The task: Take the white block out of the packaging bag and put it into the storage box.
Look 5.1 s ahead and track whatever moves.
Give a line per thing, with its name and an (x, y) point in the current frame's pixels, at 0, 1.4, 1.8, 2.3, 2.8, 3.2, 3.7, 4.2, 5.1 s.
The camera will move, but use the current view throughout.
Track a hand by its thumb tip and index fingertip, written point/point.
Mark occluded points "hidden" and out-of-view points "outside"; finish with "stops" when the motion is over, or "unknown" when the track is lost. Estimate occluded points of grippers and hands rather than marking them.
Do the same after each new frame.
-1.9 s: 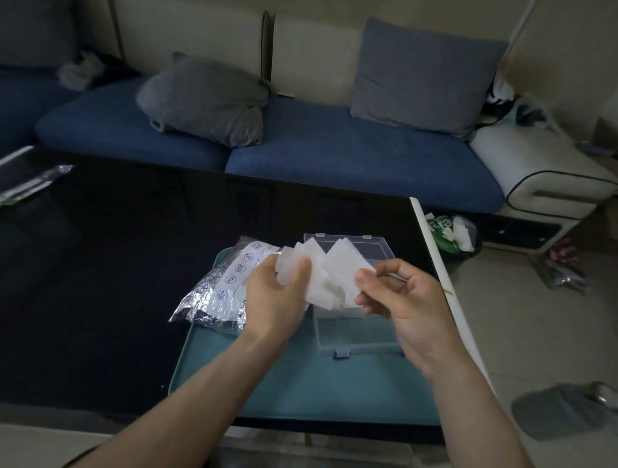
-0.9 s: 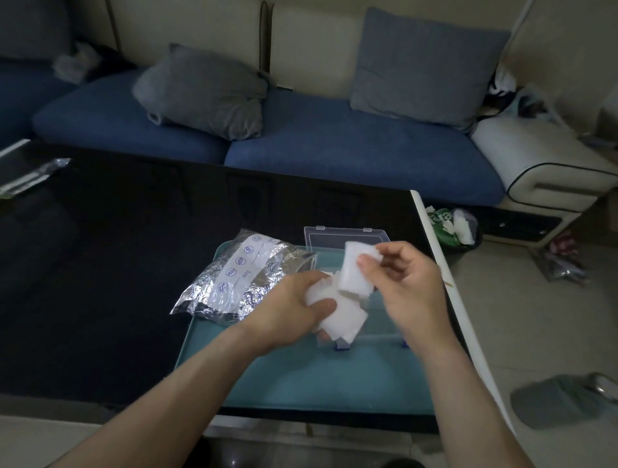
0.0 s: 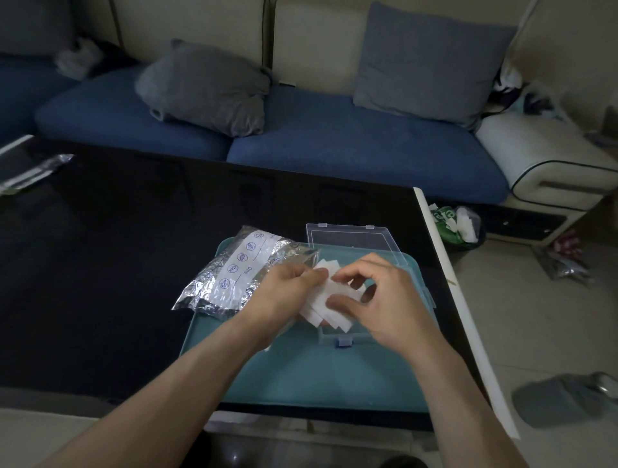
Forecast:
stack of white square pads: (330, 295) (340, 306) (330, 285) (320, 304) (323, 307) (335, 308) (335, 311) (328, 308) (334, 312)
left hand: (331, 269)/(326, 287) (326, 291)/(336, 302) (348, 275)/(349, 294) (343, 283)/(347, 284) (357, 307)/(361, 302) (365, 305)/(368, 300) (370, 325)/(373, 316) (361, 302)/(360, 297) (354, 349)/(362, 339)
right hand: (326, 301)/(331, 281) (333, 316)/(346, 283) (329, 290)/(339, 277) (316, 330)/(318, 270) (310, 348)/(306, 272) (306, 352)/(313, 269) (318, 346)/(314, 269) (316, 349)/(321, 249) (337, 337)/(325, 297)

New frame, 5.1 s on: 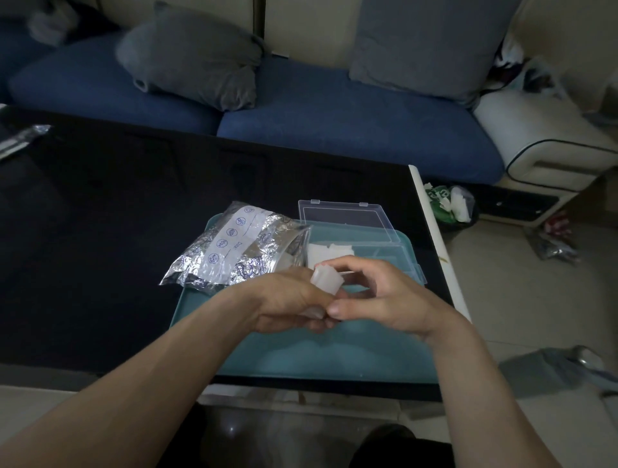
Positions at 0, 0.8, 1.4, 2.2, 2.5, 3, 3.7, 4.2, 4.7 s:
silver foil packaging bag: (238, 247) (238, 247) (238, 247) (231, 254) (242, 255) (228, 260) (241, 260) (239, 257) (232, 258)
stack of white square pads: (324, 286) (364, 256) (366, 260) (366, 270) (370, 275) stops
stack of white square pads: hidden hidden hidden hidden hidden (271, 261) (286, 261) (285, 252) (285, 262)
left hand: (344, 321)/(352, 312) (335, 304)/(332, 265) (343, 309)/(335, 272) (297, 236)/(289, 232) (262, 237)/(254, 239) (246, 230)/(245, 241) (272, 244)/(262, 242) (253, 237)/(251, 239) (279, 252)/(262, 235)
right hand: (327, 310)/(315, 271) (371, 252)/(381, 233) (366, 258)/(386, 236) (368, 276)/(378, 263) (342, 234)/(339, 231) (258, 272)/(268, 244) (276, 259)/(291, 247) (287, 257)/(296, 245) (275, 255)/(289, 259)

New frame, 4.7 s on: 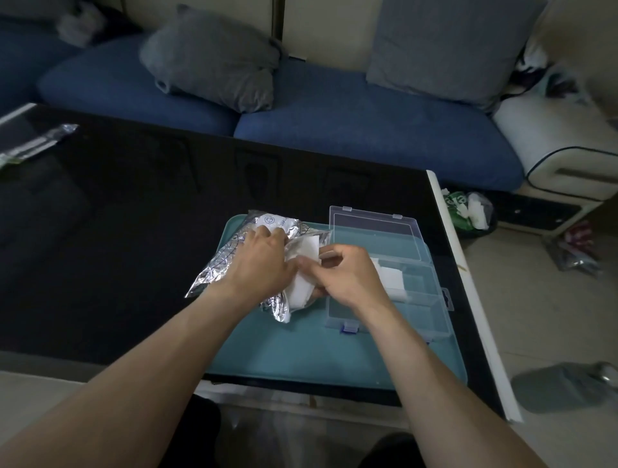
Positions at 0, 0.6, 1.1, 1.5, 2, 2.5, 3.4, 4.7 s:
stack of white square pads: (304, 265) (354, 238) (331, 232) (323, 237) (337, 274) (334, 276) (305, 274) (341, 272)
left hand: (298, 255)/(281, 238) (314, 240)/(308, 216) (322, 224)/(344, 232) (323, 228)/(331, 238) (330, 271)/(330, 289) (333, 242)/(351, 296) (289, 252)/(280, 249) (330, 252)/(330, 271)
right hand: (295, 259)/(309, 263) (358, 236)/(353, 232) (334, 246)/(347, 227) (349, 252)/(353, 239) (364, 273)/(356, 263) (353, 274)/(356, 266) (297, 288)/(314, 268) (354, 266)/(359, 250)

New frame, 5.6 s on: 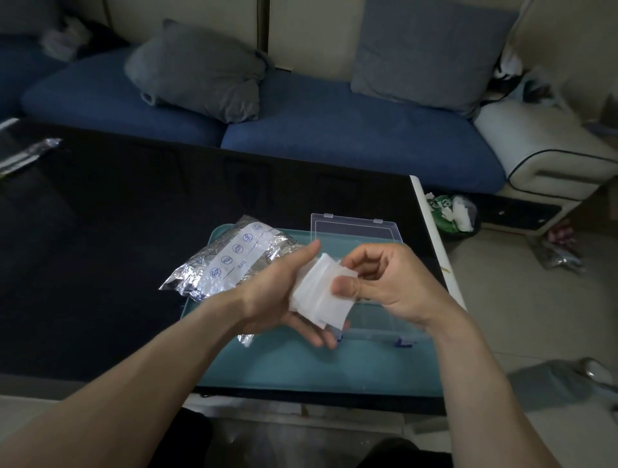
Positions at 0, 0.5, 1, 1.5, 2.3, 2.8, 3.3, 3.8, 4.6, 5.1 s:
stack of white square pads: (323, 291) (320, 286) (319, 284) (334, 292) (328, 291) (338, 294) (396, 258) (374, 278) (376, 282) (371, 283)
left hand: (327, 245)/(357, 300) (352, 276)/(364, 281) (361, 285)/(360, 281) (363, 288)/(363, 281) (359, 302)/(356, 288) (368, 317)/(370, 301) (353, 292)/(349, 272) (348, 311)/(346, 285) (308, 255)/(310, 260) (293, 269)/(286, 246)
right hand: (332, 289)/(336, 275) (308, 318)/(311, 252) (305, 330)/(310, 251) (318, 327)/(319, 263) (317, 323)/(319, 264) (341, 324)/(321, 271) (399, 257)/(397, 240) (380, 271)/(392, 262) (381, 278)/(383, 278) (383, 287)/(374, 272)

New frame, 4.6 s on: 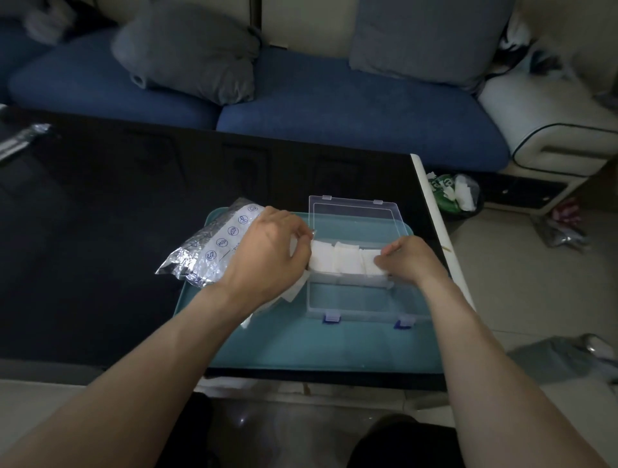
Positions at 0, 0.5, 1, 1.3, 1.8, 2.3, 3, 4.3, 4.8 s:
loose bunch of white square pads: hidden hidden (281, 265) (267, 271) (270, 266) (257, 282) (321, 236) (353, 235) (344, 232)
left hand: (303, 236)/(306, 241) (290, 250)/(281, 227) (246, 237)/(251, 233) (249, 242)/(250, 247) (247, 238)/(254, 236) (247, 243)/(256, 240) (316, 237)/(316, 227) (309, 252)/(318, 234) (316, 237)/(311, 233)
right hand: (380, 258)/(383, 258) (382, 267)/(373, 252) (275, 293)/(288, 240) (261, 291)/(257, 256) (280, 267)/(274, 255) (262, 284)/(252, 279) (326, 233)/(329, 242) (359, 225)/(356, 219) (347, 228)/(341, 224)

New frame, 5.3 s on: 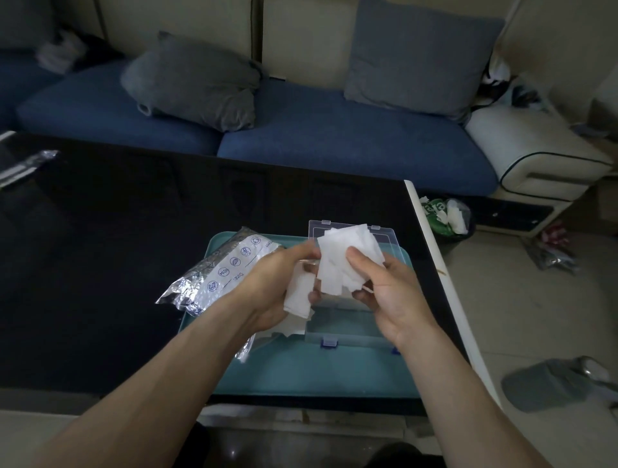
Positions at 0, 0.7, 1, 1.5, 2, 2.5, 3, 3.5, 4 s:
loose bunch of white square pads: (342, 261) (330, 265) (325, 265) (322, 265) (322, 284) (331, 304) (327, 284) (342, 295) (331, 320)
left hand: (326, 251)/(334, 263) (334, 272)/(328, 269) (325, 271)/(323, 276) (319, 271)/(319, 280) (315, 294)/(307, 296) (334, 291)/(322, 311) (318, 260)/(311, 299) (330, 267)/(314, 293) (329, 309)/(309, 324)
right hand: (347, 249)/(346, 248) (341, 256)/(335, 257) (340, 268)/(347, 260) (329, 271)/(335, 229) (342, 276)/(343, 268) (321, 324)/(340, 299) (335, 299)/(351, 289) (342, 317)/(352, 299) (336, 314)/(327, 278)

